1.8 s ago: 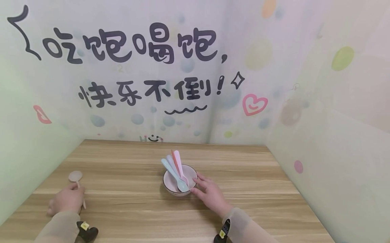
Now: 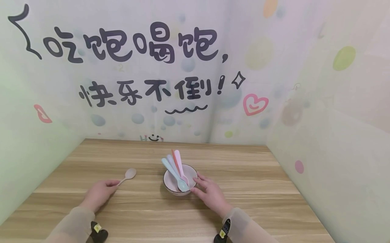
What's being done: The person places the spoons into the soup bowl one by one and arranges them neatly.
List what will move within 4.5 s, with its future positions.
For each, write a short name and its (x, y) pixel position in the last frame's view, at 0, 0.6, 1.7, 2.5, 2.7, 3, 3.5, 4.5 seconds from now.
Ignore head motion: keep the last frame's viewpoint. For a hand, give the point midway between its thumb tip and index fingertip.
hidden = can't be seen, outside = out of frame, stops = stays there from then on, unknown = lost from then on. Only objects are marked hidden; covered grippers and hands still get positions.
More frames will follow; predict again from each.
beige plastic spoon: (121, 182) (132, 184) (141, 189) (141, 189) (141, 189) (140, 186) (138, 179) (152, 171)
left hand: (119, 184) (130, 187) (138, 191) (136, 192) (136, 192) (135, 190) (132, 182) (146, 172)

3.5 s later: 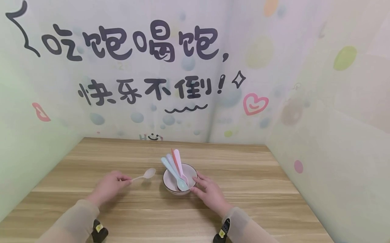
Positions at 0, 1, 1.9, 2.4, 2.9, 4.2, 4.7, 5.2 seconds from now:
beige plastic spoon: (138, 178) (152, 170) (168, 175) (170, 177) stops
left hand: (132, 181) (146, 171) (162, 175) (166, 176) (167, 178) (169, 177) (171, 176) (169, 174)

